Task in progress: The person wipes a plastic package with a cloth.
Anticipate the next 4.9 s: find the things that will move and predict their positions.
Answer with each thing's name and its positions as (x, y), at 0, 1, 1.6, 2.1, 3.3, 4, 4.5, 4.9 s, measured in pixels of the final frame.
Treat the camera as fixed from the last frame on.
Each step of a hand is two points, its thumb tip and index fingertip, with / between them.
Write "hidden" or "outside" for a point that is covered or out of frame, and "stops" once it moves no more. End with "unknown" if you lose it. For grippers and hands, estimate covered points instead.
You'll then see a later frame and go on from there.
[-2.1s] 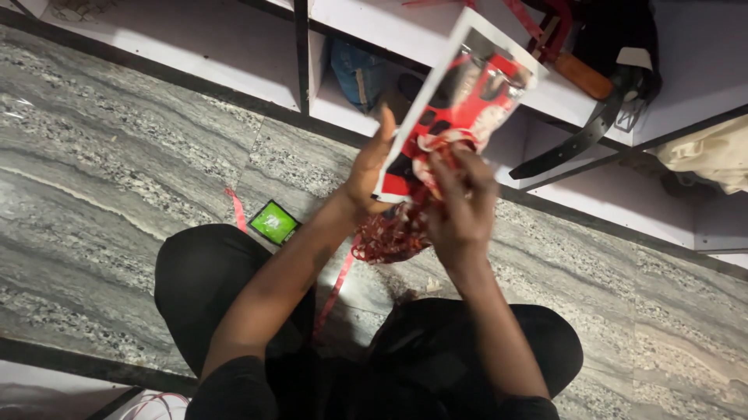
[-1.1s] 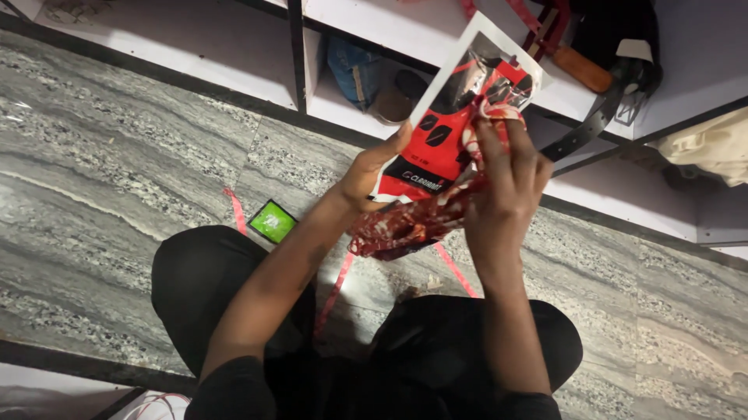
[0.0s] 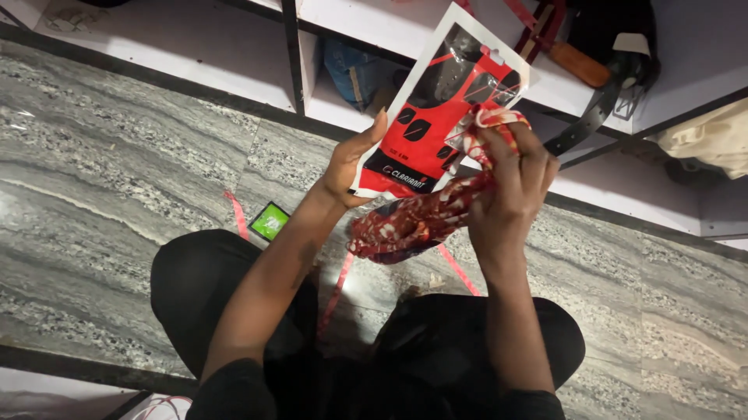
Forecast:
red, black and white plastic package: (439, 105) (455, 154) (457, 138) (453, 144) (437, 106) (433, 102) (423, 94) (410, 81)
red and white patterned cloth: (442, 201) (463, 196) (422, 203) (419, 205) (403, 207) (426, 204) (412, 206) (398, 214)
left hand: (379, 115)/(427, 118) (400, 156)/(416, 138) (390, 115)/(457, 143) (394, 120)/(447, 137) (345, 98)/(427, 113) (331, 91)/(418, 97) (320, 84)/(417, 89) (304, 74)/(407, 71)
right hand: (496, 174)/(477, 133) (504, 157)/(507, 116) (446, 172)/(443, 147) (476, 167)/(453, 140) (420, 200)/(402, 174) (453, 176)/(441, 150) (432, 187)/(417, 164) (422, 208)/(397, 186)

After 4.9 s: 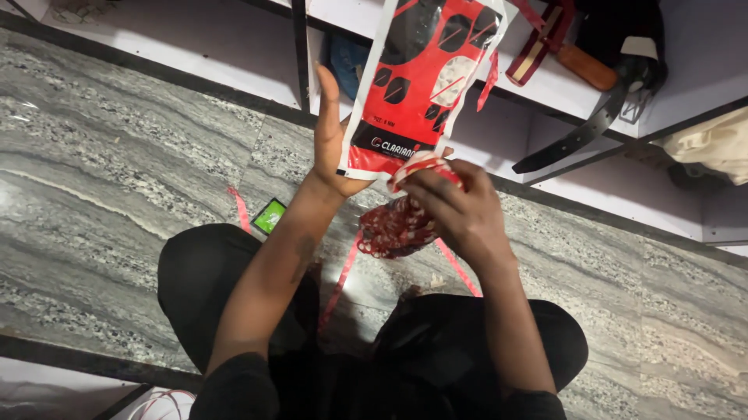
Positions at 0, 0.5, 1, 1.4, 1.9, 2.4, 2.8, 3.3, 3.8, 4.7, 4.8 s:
red, black and white plastic package: (421, 79) (452, 94) (461, 110) (466, 115) (472, 129) (475, 137) (484, 139) (470, 145) (457, 111) (452, 94) (439, 84)
red and white patterned cloth: (404, 212) (411, 204) (407, 205) (447, 202) (456, 203) (443, 201) (427, 202) (462, 202) (410, 204) (421, 201) (402, 214)
left hand: (314, 69)/(419, 68) (361, 109)/(423, 127) (379, 110)/(448, 133) (387, 121)/(454, 128) (394, 129)/(459, 139) (400, 138)/(460, 152) (406, 143)/(463, 146) (404, 142)/(463, 144) (382, 104)/(440, 126) (357, 87)/(434, 93) (353, 86)/(429, 95)
right hand: (429, 207)/(404, 184) (437, 197)/(418, 175) (434, 195)/(413, 171) (499, 164)/(479, 138) (503, 168)/(486, 143) (473, 180)/(458, 149) (467, 178)/(445, 155) (508, 156)/(508, 121) (446, 193)/(413, 162) (458, 189)/(446, 141) (436, 212)/(410, 166)

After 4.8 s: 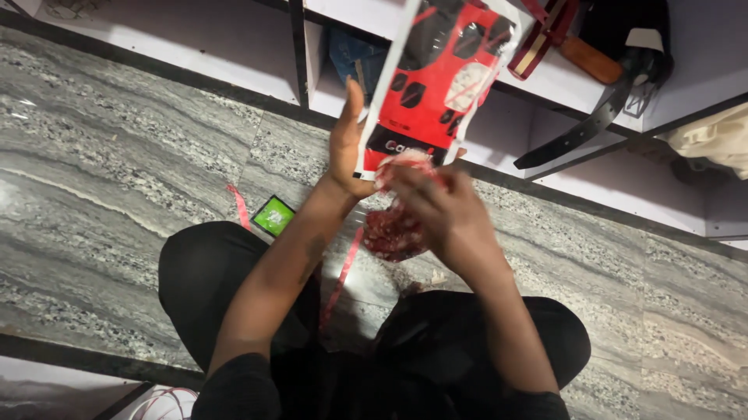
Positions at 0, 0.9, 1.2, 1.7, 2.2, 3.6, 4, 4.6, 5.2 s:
red, black and white plastic package: (435, 79) (415, 72) (419, 75) (446, 91) (447, 86) (426, 71) (443, 84) (425, 79) (459, 103)
red and white patterned cloth: (400, 212) (412, 215) (427, 213) (407, 203) (417, 199) (415, 199) (428, 193) (395, 198) (414, 191)
left hand: (347, 83)/(426, 91) (316, 73)/(402, 63) (318, 76)/(403, 62) (351, 90)/(426, 101) (359, 89)/(433, 96) (347, 88)/(400, 79) (357, 96)/(426, 95) (347, 93)/(412, 95) (394, 116)/(447, 130)
right hand: (434, 209)/(406, 164) (443, 199)/(417, 173) (462, 200)/(444, 162) (435, 205)/(421, 154) (453, 177)/(435, 141) (455, 169)/(447, 148) (473, 170)/(462, 127) (415, 186)/(396, 161) (441, 175)/(421, 149)

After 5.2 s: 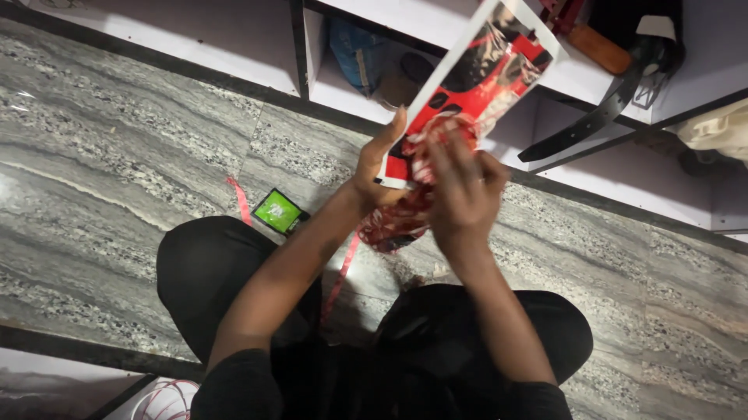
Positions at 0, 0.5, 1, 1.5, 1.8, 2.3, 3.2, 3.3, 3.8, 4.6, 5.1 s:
red, black and white plastic package: (465, 96) (453, 82) (457, 98) (463, 94) (473, 106) (471, 103) (482, 97) (483, 97) (475, 96) (477, 106) (476, 127)
red and white patterned cloth: (416, 187) (385, 193) (485, 180) (425, 171) (463, 174) (462, 187) (420, 193) (420, 193) (406, 202) (464, 190) (462, 188)
left hand: (396, 109)/(451, 124) (357, 89)/(422, 96) (383, 101)/(447, 104) (389, 103)/(440, 112) (412, 117)/(463, 127) (417, 166)/(432, 125) (402, 132)/(442, 126) (402, 115)/(453, 124) (392, 108)/(447, 120) (402, 110)/(458, 124) (408, 128)/(451, 144)
right hand: (445, 171)/(424, 144) (394, 204)/(378, 171) (534, 161)/(544, 120) (434, 167)/(434, 134) (491, 143)/(491, 113) (498, 141)/(494, 119) (453, 174)/(432, 160) (451, 175)/(431, 163) (424, 198)/(406, 177) (512, 155)/(500, 130) (504, 147)/(492, 135)

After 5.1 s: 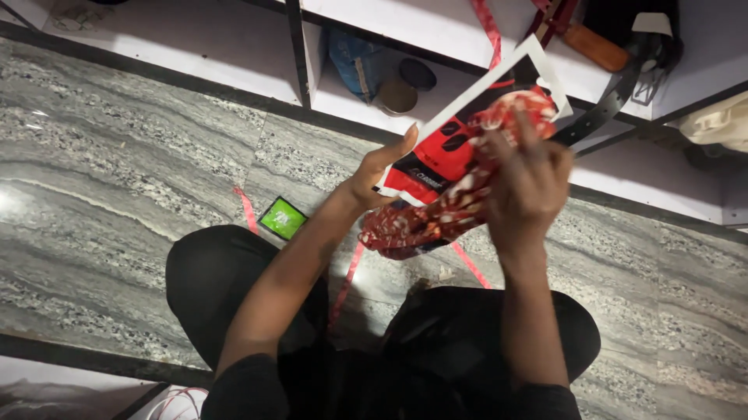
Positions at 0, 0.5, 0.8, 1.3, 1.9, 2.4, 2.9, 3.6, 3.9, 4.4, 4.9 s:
red, black and white plastic package: (473, 128) (476, 132) (484, 130) (476, 123) (461, 102) (451, 99) (437, 89) (440, 87) (457, 102) (463, 109) (471, 132)
red and white patterned cloth: (460, 189) (451, 185) (420, 191) (441, 188) (444, 190) (454, 193) (434, 200) (406, 209) (455, 196) stops
left hand: (406, 132)/(450, 146) (414, 167)/(441, 150) (400, 126)/(453, 146) (408, 202)/(424, 155) (398, 140)/(425, 132) (383, 118)/(426, 113) (362, 101)/(415, 92) (359, 93)/(424, 94) (384, 116)/(434, 115) (391, 125)/(436, 128) (405, 146)/(441, 144)
right hand: (501, 147)/(488, 136) (480, 148)/(466, 135) (443, 178)/(424, 155) (463, 160)/(457, 138) (470, 170)/(456, 142) (502, 159)/(484, 131) (463, 191)/(437, 157) (408, 216)/(382, 193) (497, 164)/(481, 132) (485, 169)/(472, 137) (487, 169)/(469, 140)

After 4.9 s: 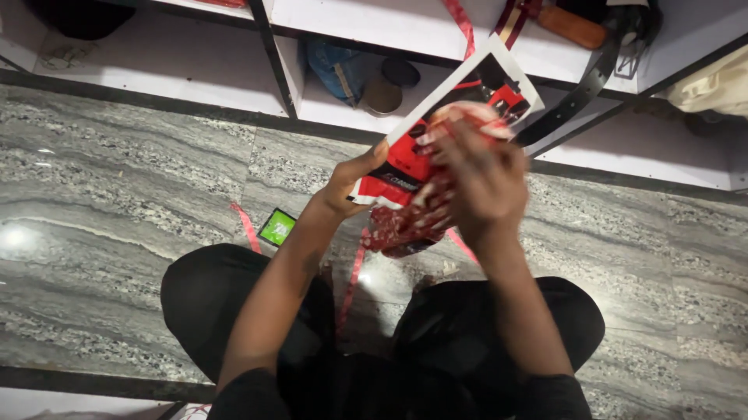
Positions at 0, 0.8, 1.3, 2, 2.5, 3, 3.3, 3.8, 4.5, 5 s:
red, black and white plastic package: (446, 126) (458, 129) (448, 142) (441, 143) (409, 89) (383, 81) (437, 105) (432, 94) (429, 94) (420, 90)
red and white patterned cloth: (428, 191) (408, 193) (427, 192) (460, 185) (428, 194) (374, 210) (440, 186) (384, 192) (374, 209) (431, 196)
left hand: (382, 146)/(419, 140) (385, 143)/(431, 143) (400, 147)/(440, 155) (387, 142)/(427, 140) (334, 104)/(394, 97) (298, 88)/(369, 72) (362, 124)/(412, 134) (358, 108)/(425, 116) (351, 105)/(423, 117) (344, 109)/(404, 106)
right hand: (462, 161)/(438, 135) (426, 179)/(406, 154) (460, 158)/(434, 141) (526, 150)/(507, 98) (455, 147)/(447, 122) (375, 221)/(350, 189) (484, 150)/(461, 113) (391, 208)/(371, 184) (386, 212)/(365, 184) (485, 153)/(467, 110)

